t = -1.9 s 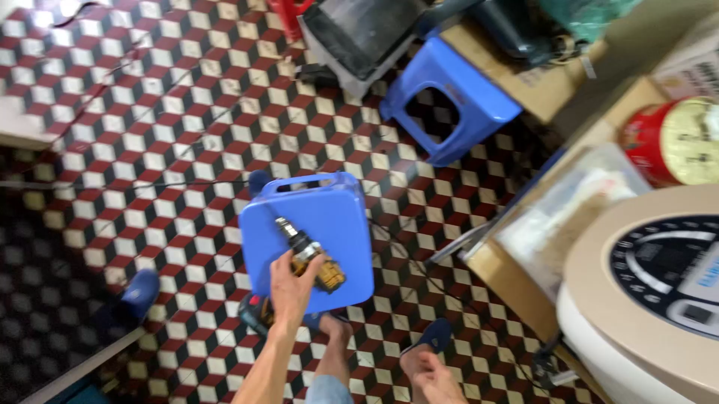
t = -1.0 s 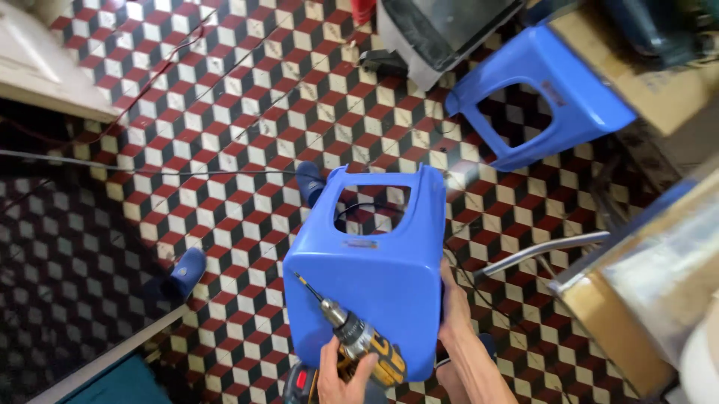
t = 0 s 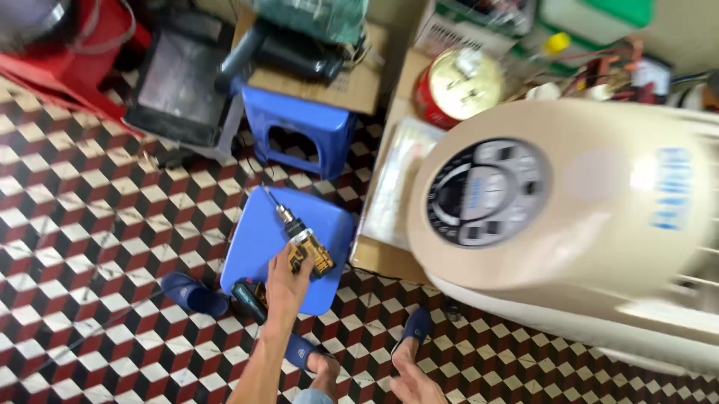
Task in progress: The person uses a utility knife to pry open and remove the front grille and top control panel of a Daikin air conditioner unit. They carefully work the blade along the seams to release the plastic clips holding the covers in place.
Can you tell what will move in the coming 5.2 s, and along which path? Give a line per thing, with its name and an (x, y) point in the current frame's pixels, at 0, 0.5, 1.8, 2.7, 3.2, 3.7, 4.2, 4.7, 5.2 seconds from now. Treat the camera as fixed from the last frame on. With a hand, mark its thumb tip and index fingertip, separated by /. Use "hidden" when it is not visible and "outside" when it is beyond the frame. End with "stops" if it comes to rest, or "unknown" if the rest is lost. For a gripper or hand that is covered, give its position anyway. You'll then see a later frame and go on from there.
orange-handled utility knife: hidden hidden hidden hidden hidden hidden (650, 171) (569, 176) hidden
left hand: (311, 260)/(287, 247) (554, 315)/(489, 251) (591, 213)/(579, 147) outside outside outside outside outside outside
right hand: (393, 380)/(402, 354) (641, 388)/(623, 361) (677, 310)/(699, 278) outside outside outside (673, 168)/(653, 160) (579, 184)/(580, 182) (577, 189)/(571, 188)

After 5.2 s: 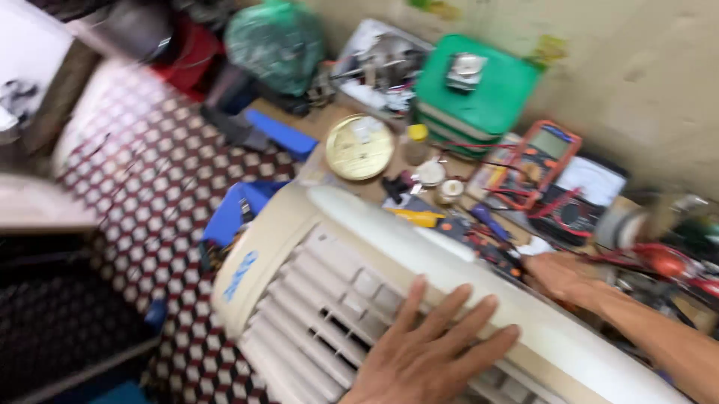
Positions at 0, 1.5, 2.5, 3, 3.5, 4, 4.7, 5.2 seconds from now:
orange-handled utility knife: hidden (288, 280) (339, 308) (344, 310) (357, 307) (356, 304) (355, 290) (309, 361)
beige DAIKIO control panel cover: (253, 260) (275, 249) (268, 253) (268, 252) (274, 250) (269, 247) (269, 240) (276, 257)
left hand: (470, 372)/(507, 329) (238, 313)/(214, 271) (231, 310)/(200, 279) (232, 310)/(206, 279) (246, 314)/(217, 286) (238, 324)/(206, 302) (232, 320)/(217, 266) (235, 337)/(226, 265)
right hand: (531, 278)/(532, 274) (307, 285)/(266, 270) (316, 295)/(323, 261) (321, 297)/(332, 277) (330, 296)/(346, 274) (329, 299)/(346, 273) (335, 285)/(352, 255) outside

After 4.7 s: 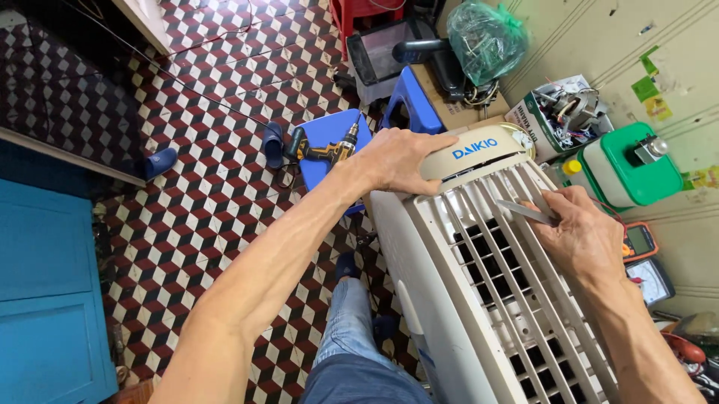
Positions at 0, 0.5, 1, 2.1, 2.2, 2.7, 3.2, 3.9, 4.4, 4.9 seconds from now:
orange-handled utility knife: (548, 220) (436, 261) (349, 293) (325, 234) (327, 232) (340, 224) (346, 220) stops
beige DAIKIO control panel cover: (463, 153) (452, 166) (418, 171) (412, 194) (410, 195) (410, 194) (409, 195) (415, 197) stops
left hand: (433, 185)/(454, 138) (423, 200)/(459, 143) (417, 204)/(464, 159) (428, 218)/(495, 178) (431, 220)/(491, 188) (437, 224)/(484, 199) (434, 227)/(492, 198) (441, 224)/(482, 200) (439, 223)/(486, 203) (439, 221)/(492, 200)
right hand: (522, 211)/(538, 199) (440, 335)/(431, 304) (335, 301)/(347, 289) (318, 235)/(343, 229) (320, 231)/(346, 227) (333, 223)/(345, 225) (345, 219)/(352, 217) (345, 221)/(349, 220) (342, 222)/(351, 225) (346, 224)/(344, 223)

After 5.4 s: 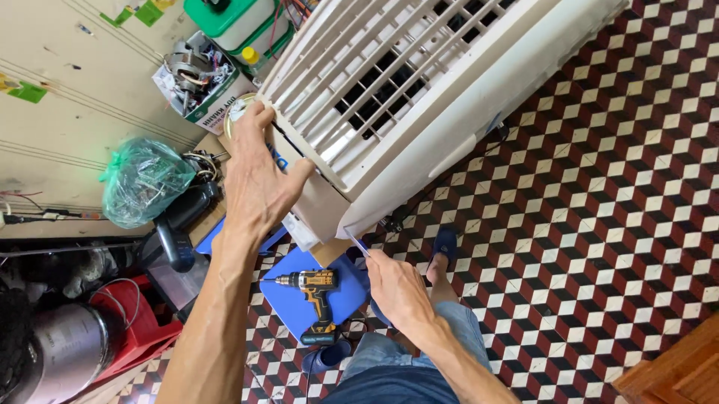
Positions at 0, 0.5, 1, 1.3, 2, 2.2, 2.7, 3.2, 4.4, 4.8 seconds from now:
orange-handled utility knife: (365, 251) (370, 236) (376, 257) (445, 175) (336, 72) (310, 56) (250, 33) (239, 47) (245, 100) (247, 102)
beige DAIKIO control panel cover: (294, 177) (301, 169) (295, 175) (279, 159) (267, 143) (261, 144) (237, 129) (234, 115) (305, 186) (264, 154)
left hand: (309, 161)/(264, 110) (309, 154)/(270, 98) (315, 168)/(272, 113) (311, 162)/(259, 107) (303, 151)/(223, 102) (297, 138)/(221, 102) (251, 106)/(220, 107) (252, 113)/(214, 121) (325, 206)/(304, 199) (288, 157)/(250, 169)
right hand: (371, 261)/(369, 259) (375, 243)/(366, 233) (379, 261)/(370, 246) (429, 196)/(421, 189) (332, 88)/(323, 65) (316, 67)/(310, 54) (242, 40)/(240, 45) (238, 45)/(239, 66) (250, 105)/(251, 105) (241, 116)/(252, 112)

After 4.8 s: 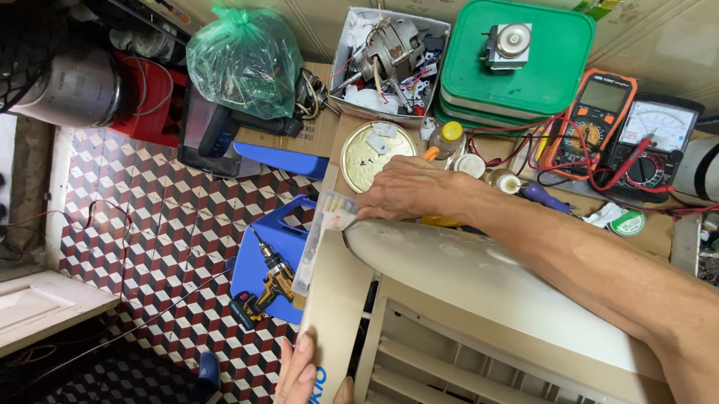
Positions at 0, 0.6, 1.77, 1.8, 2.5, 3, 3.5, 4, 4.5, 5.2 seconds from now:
orange-handled utility knife: (384, 196) (368, 183) (532, 394) outside outside outside outside outside outside outside
beige DAIKIO control panel cover: (331, 325) (312, 331) (340, 298) (341, 296) (353, 299) (364, 300) (363, 297) (360, 296) (351, 299) (329, 291)
left hand: (340, 379)/(301, 355) (331, 370)/(291, 346) (369, 378)/(371, 353) (368, 381)/(370, 356) outside outside outside outside outside outside
right hand: (361, 217)/(379, 207) (361, 209)/(368, 209) outside outside outside outside outside outside outside outside

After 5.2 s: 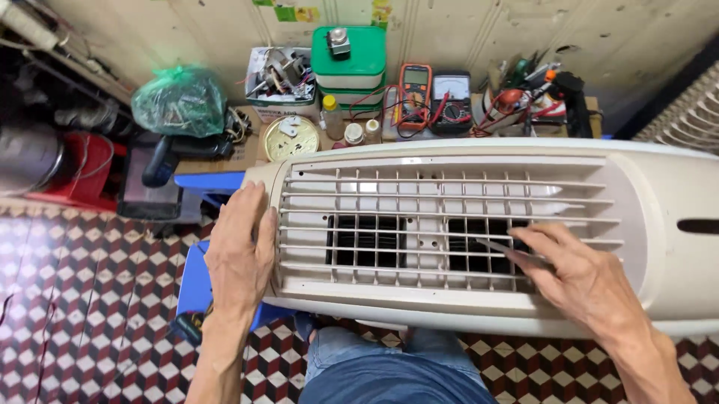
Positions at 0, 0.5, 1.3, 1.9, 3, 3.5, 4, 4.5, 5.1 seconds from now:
orange-handled utility knife: (534, 260) (526, 222) (506, 221) (488, 231) (390, 295) (359, 290) (360, 294) (358, 290) (351, 299)
beige DAIKIO control panel cover: (256, 224) (240, 217) (240, 217) (240, 217) (252, 216) (236, 220) (234, 222) (232, 219) (222, 209)
left hand: (270, 213)/(261, 189) (318, 255)/(306, 236) (321, 262)/(297, 238) (308, 279)/(263, 263) (240, 229)/(226, 192) (223, 232)/(180, 197) (237, 225)/(189, 187) (247, 209)/(197, 172) (239, 208)/(220, 196)
right hand: (521, 262)/(520, 231) (512, 226)/(511, 211) (508, 232)/(505, 211) (488, 245)/(484, 214) (390, 309)/(380, 289) (359, 299)/(355, 284) (363, 303)/(354, 289) (365, 298)/(353, 284) (363, 313)/(350, 289)

